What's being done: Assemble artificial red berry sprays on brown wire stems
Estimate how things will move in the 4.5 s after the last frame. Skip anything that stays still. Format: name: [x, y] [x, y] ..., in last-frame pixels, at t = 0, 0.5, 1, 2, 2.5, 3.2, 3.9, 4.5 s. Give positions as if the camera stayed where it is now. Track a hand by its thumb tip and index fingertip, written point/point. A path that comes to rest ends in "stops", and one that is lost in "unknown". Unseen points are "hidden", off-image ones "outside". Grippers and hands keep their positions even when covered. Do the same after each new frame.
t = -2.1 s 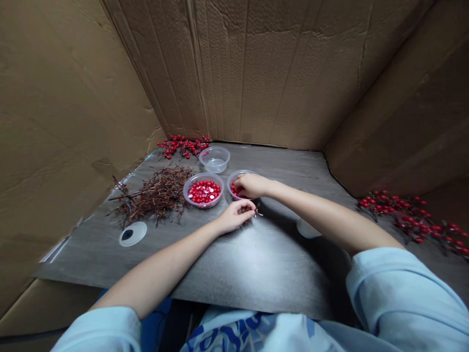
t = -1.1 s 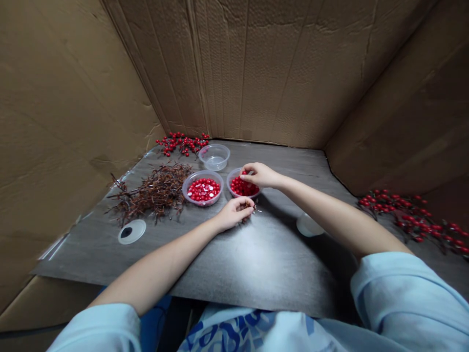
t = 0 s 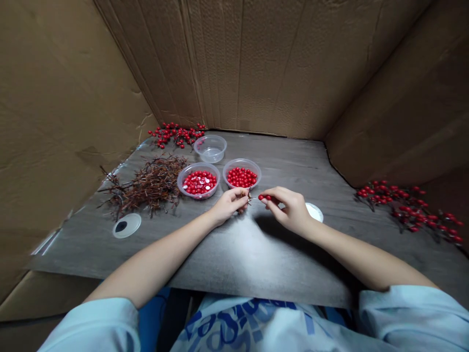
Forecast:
red artificial berry: [268, 198] [267, 202] [263, 208] [266, 205] [265, 204] [266, 202] [267, 196] [259, 202]
right hand: [265, 201]/[259, 199] [265, 204]/[259, 201] [266, 205]/[257, 202] [265, 205]/[258, 203] [264, 205]/[258, 203] [262, 204]/[256, 199] [267, 201]/[266, 185] [264, 204]/[258, 204]

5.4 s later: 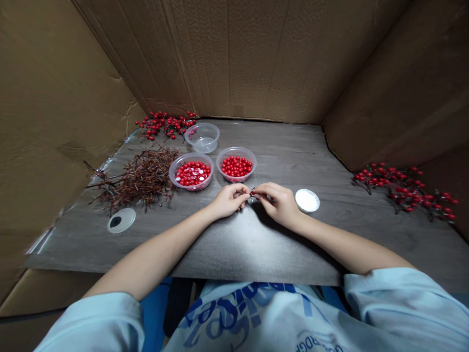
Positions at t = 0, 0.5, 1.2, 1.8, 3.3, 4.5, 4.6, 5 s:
brown wire stem with berries: [250, 196] [249, 196] [251, 195] [250, 194] [252, 195] [256, 197] [259, 195] [285, 193]
red artificial berry: hidden hidden hidden [246, 156] [255, 202] hidden hidden hidden
left hand: [253, 197]/[249, 196] [251, 196]/[249, 197] [252, 195]/[249, 195] [252, 193]/[248, 194] [255, 195]/[250, 195] [257, 195]/[255, 193] [256, 191]/[255, 186] [272, 195]/[270, 184]
right hand: [259, 195]/[252, 196] [258, 197]/[250, 196] [249, 163]/[249, 160] [245, 157]/[244, 157] [259, 208]/[254, 208] [266, 188]/[259, 192] [274, 187]/[266, 191] [304, 192]/[299, 192]

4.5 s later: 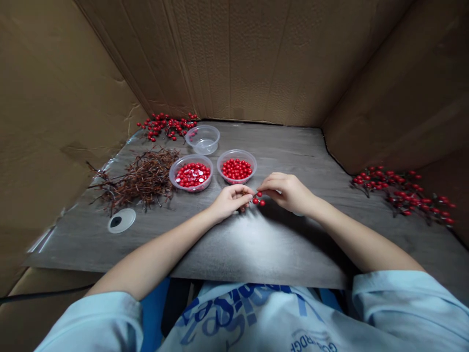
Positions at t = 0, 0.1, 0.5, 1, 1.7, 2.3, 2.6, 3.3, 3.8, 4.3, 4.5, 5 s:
brown wire stem with berries: [254, 198] [257, 197] [283, 195] [306, 202] [311, 197] [308, 202] [309, 203] [310, 198] [303, 193] [284, 191] [274, 192] [258, 192]
left hand: [255, 197]/[254, 195] [255, 193]/[254, 188] [270, 197]/[268, 186] [299, 196]/[297, 187] [309, 191]/[304, 185] [310, 196]/[307, 191] [310, 198]/[309, 195] [309, 191]/[306, 187] [291, 194]/[292, 188] [271, 198]/[281, 199] [263, 199]/[270, 201] [247, 195]/[253, 195]
right hand: [265, 190]/[257, 194] [272, 189]/[264, 193] [301, 195]/[297, 194] [322, 202]/[315, 202] [324, 198]/[317, 197] [320, 198]/[312, 198] [321, 198]/[314, 198] [323, 198]/[316, 199] [319, 194]/[314, 198] [296, 195]/[295, 202] [287, 196]/[288, 203] [267, 194]/[272, 202]

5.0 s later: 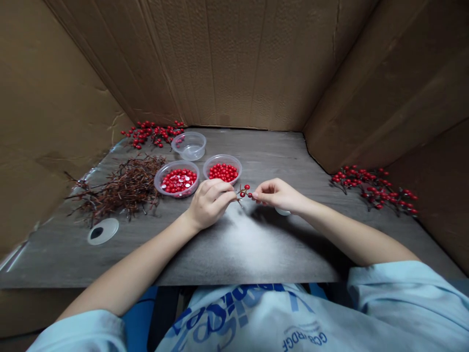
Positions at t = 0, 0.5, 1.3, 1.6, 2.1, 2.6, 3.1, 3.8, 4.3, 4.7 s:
brown wire stem with berries: [242, 194] [240, 200] [238, 198] [238, 197] [238, 199] [237, 201] stops
red artificial berry: hidden hidden hidden [232, 166] [239, 184] [239, 191] [239, 193] stops
right hand: [250, 195]/[255, 202] [245, 175]/[253, 180] [225, 169]/[221, 170] [232, 169]/[229, 168] [243, 186]/[236, 185] [242, 190]/[236, 190] [243, 192]/[235, 194] [242, 195]/[234, 196] [237, 178]/[228, 170] [227, 175]/[224, 179]

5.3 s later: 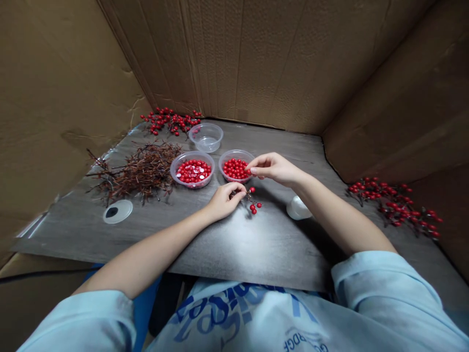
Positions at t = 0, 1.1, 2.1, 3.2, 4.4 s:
red artificial berry: [248, 170] [249, 192] hidden hidden hidden
right hand: [249, 171]/[245, 171] [256, 194]/[249, 194] [252, 167]/[246, 168] [251, 166]/[248, 165] [252, 150]/[252, 159]

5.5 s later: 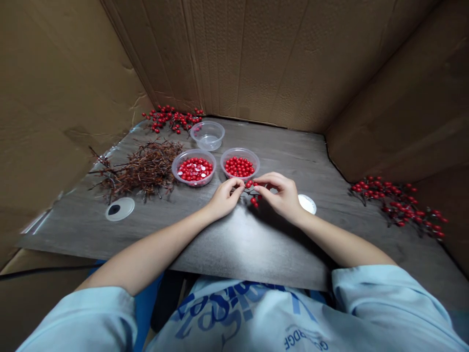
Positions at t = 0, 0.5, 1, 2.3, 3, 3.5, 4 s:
red artificial berry: [249, 184] [255, 193] [254, 194] hidden hidden hidden hidden
right hand: [255, 187]/[252, 183] [256, 195]/[254, 194] [254, 196]/[253, 193] [255, 196]/[252, 188] [257, 196]/[251, 194] [263, 187]/[258, 179] [269, 185]/[263, 183]

